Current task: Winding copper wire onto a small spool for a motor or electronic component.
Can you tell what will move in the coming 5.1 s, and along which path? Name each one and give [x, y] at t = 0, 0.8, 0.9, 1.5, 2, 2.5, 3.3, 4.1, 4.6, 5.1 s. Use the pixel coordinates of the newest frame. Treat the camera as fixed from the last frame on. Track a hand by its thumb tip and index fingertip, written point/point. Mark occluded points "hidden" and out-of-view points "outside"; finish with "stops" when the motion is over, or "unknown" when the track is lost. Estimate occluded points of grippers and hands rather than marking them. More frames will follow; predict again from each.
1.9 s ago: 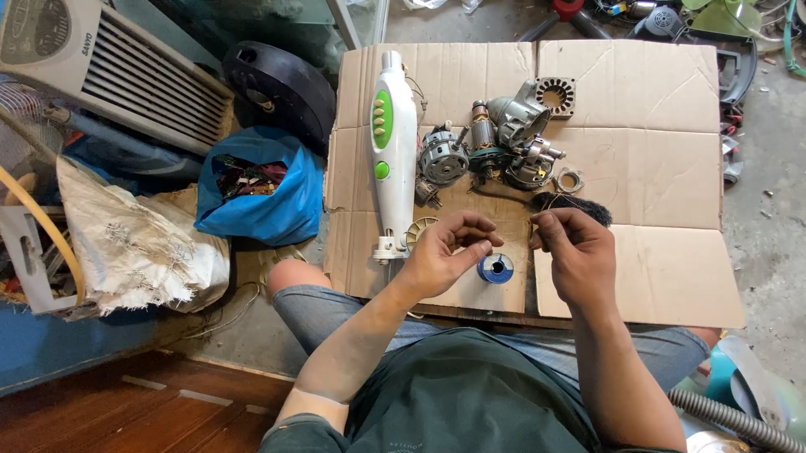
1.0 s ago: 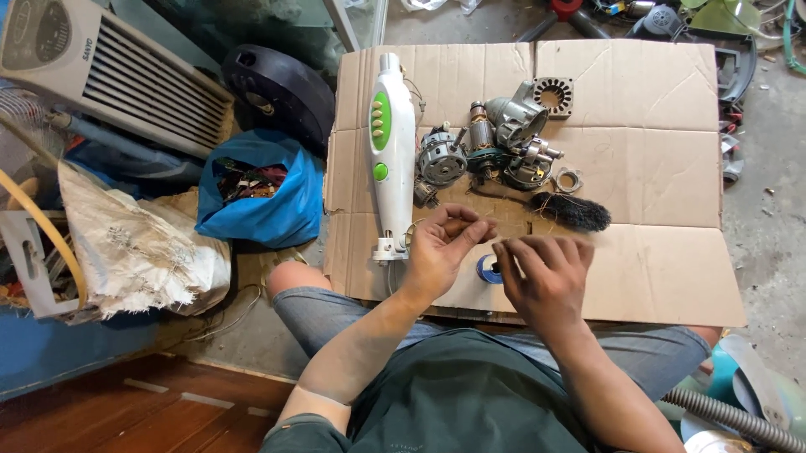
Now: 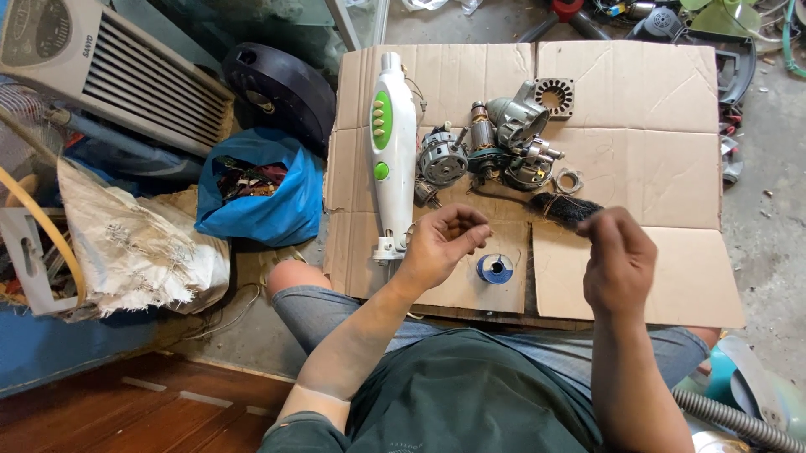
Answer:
left hand: [486, 236]/[486, 224] [478, 216]/[497, 216] [481, 218]/[496, 206] [465, 221]/[468, 196] [486, 258]/[482, 194] [486, 244]/[479, 203] [493, 252]/[490, 228] [481, 234]/[494, 220] [488, 232]/[492, 227] [473, 221]/[473, 215]
right hand: [603, 220]/[585, 229] [560, 216]/[611, 163] [523, 239]/[602, 180] [526, 224]/[530, 205] [544, 215]/[568, 198] [545, 214]/[561, 202] [550, 209]/[572, 196] [538, 204]/[558, 194] [521, 212]/[556, 194] [487, 302]/[488, 253]

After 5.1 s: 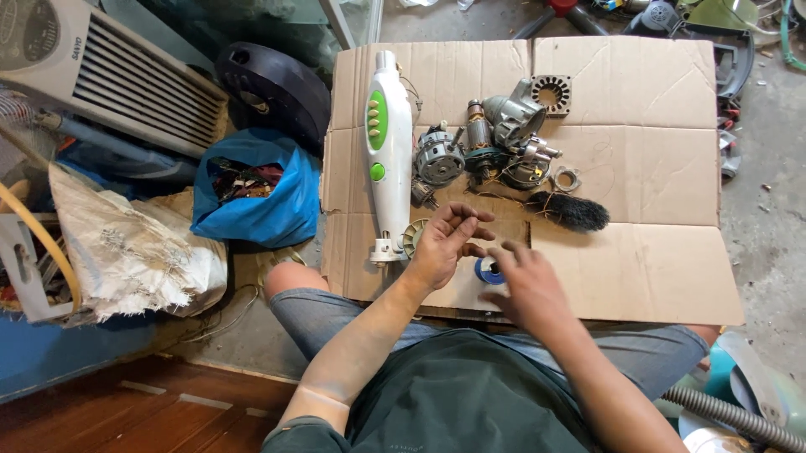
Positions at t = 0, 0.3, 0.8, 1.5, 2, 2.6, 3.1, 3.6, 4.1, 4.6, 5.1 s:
blue spool of copper wire: [489, 269] [488, 264] [495, 269] [510, 230] [505, 235] [512, 221] [494, 242] [489, 240] [462, 227] [494, 270] [502, 289]
thin copper wire strand: [525, 205] [520, 203] [520, 202] [539, 202] [535, 200] [539, 202] [541, 210] [534, 218] [537, 216] [554, 211] [544, 208]
left hand: [473, 217]/[473, 212] [467, 211]/[467, 206] [465, 211]/[465, 206] [477, 225]/[478, 216] [475, 228]/[480, 227] [489, 237]/[490, 231] [506, 254]/[484, 207] [499, 250]/[489, 223] [447, 214]/[453, 211] [491, 278]/[483, 261] [510, 288]/[512, 261]
right hand: [487, 299]/[489, 250] [488, 283]/[488, 240] [507, 286]/[520, 244] [528, 249]/[544, 224] [522, 250]/[537, 223] [526, 238]/[543, 219] [521, 240]/[507, 215] [487, 259]/[495, 246] [572, 220]/[566, 217] [606, 189]/[603, 189] [559, 193]/[555, 193]

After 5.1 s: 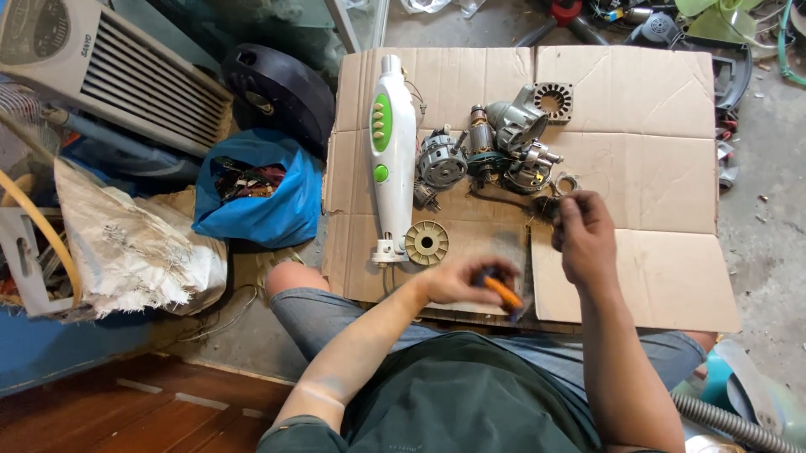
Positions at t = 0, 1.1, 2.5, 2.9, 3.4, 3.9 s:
blue spool of copper wire: [502, 292] [519, 284] [484, 251] stops
thin copper wire strand: [544, 214] [520, 217] [523, 220] [511, 215] [523, 206] [510, 202]
left hand: [510, 291]/[512, 266] [517, 300]/[507, 275] [503, 231]/[510, 223] [485, 209]/[492, 198] [441, 194]/[456, 196] [434, 192]/[443, 196]
right hand: [559, 200]/[555, 200] [522, 206]/[517, 204] [546, 206]/[540, 189] [523, 235]/[518, 225] [597, 206]/[597, 199] [614, 189]/[631, 178]

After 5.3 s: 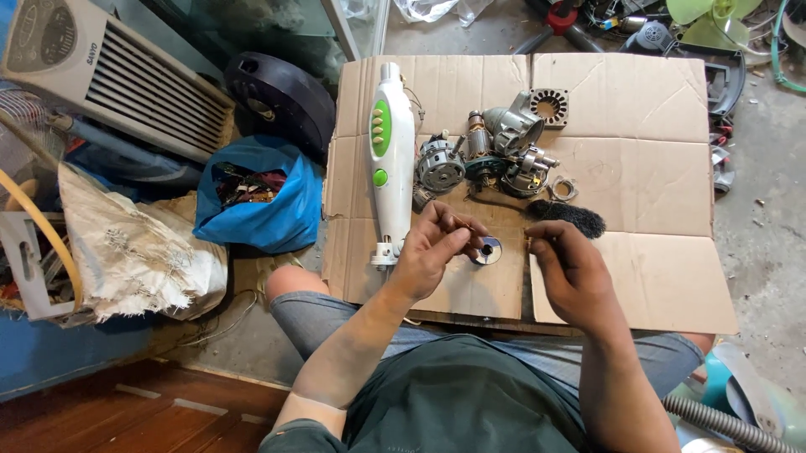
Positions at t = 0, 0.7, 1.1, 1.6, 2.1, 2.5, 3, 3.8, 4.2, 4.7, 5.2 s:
thin copper wire strand: [510, 237] [502, 238] [523, 241] [529, 230] [504, 244] [505, 230] [531, 225] [536, 223] [530, 226] [534, 222] [517, 227]
left hand: [465, 231]/[448, 224] [478, 243]/[445, 239] [461, 217]/[430, 216] [460, 222]/[436, 220] [452, 209]/[426, 212] [448, 213]/[422, 218] [450, 225]/[425, 224] [502, 245]/[456, 220] [498, 239]/[500, 235] [484, 235]/[492, 230] [491, 230]/[496, 228]
right hand: [537, 243]/[526, 235] [524, 325]/[523, 233] [638, 213]/[570, 221] [648, 215]/[627, 193] [538, 256]/[523, 244] [545, 233]/[541, 212] [622, 228]/[629, 198] [573, 239]/[568, 214] [564, 224]/[536, 212] [589, 217]/[595, 204] [539, 238]/[537, 234]

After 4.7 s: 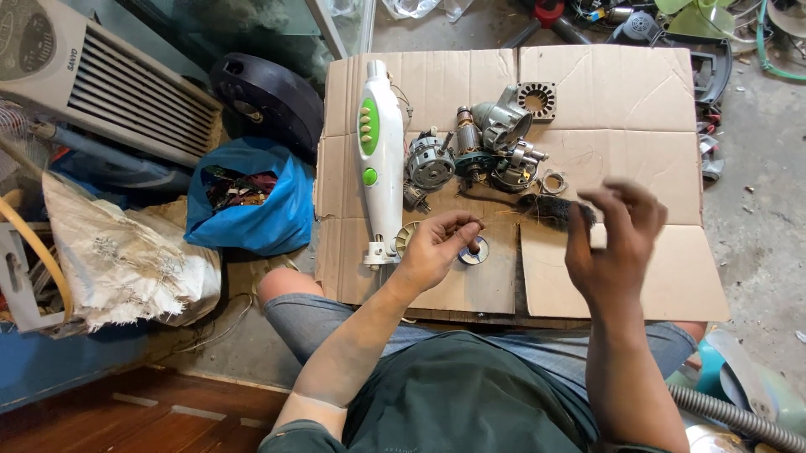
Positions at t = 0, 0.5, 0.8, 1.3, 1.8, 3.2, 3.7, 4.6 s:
thin copper wire strand: [523, 215] [506, 222] [504, 231] [512, 215] [540, 214] [512, 267] [511, 292] [517, 292]
left hand: [474, 231]/[482, 225] [480, 225]/[485, 223] [481, 228]/[483, 226] [449, 214]/[453, 213] [459, 222]/[466, 221] [502, 284]/[502, 272] [499, 296]/[499, 289] [513, 305]/[515, 288]
right hand: [577, 208]/[582, 194] [528, 231]/[526, 228] [538, 245]/[551, 234] [553, 274]/[583, 278] [625, 222]/[629, 230] [531, 273]/[526, 262] [524, 290]/[523, 289] [523, 286]/[525, 288]

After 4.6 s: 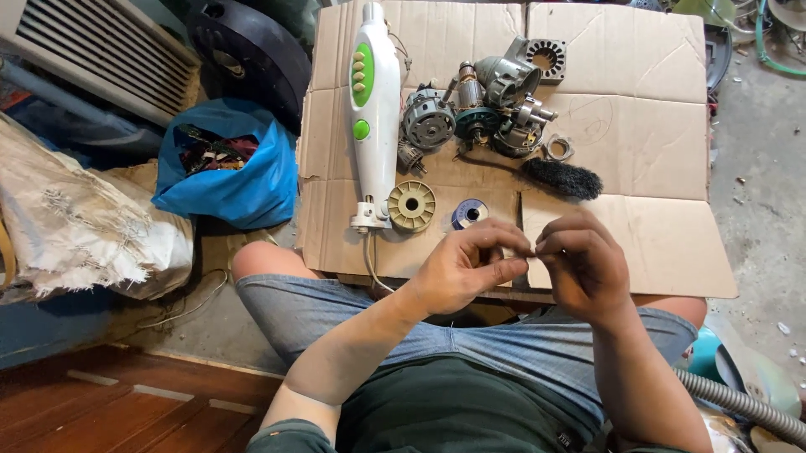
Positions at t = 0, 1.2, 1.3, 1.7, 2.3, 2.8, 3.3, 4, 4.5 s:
thin copper wire strand: [531, 254] [518, 243] [520, 243] [520, 248] [512, 240] [514, 245] [515, 240] [515, 232] [508, 233]
left hand: [526, 268]/[530, 250] [508, 246]/[513, 245] [509, 246]/[514, 243] [512, 247]/[519, 243] [506, 243]/[507, 237] [506, 244]/[509, 243] [506, 242]/[510, 238] [493, 237]/[500, 233] [494, 236]/[497, 232]
right hand: [538, 248]/[540, 251] [532, 240]/[533, 243] [528, 235]/[533, 234] [529, 252]/[521, 258] [529, 237]/[514, 244] [524, 235]/[530, 249] [533, 243]/[526, 255] [526, 228]/[536, 221] [517, 237]/[519, 235]

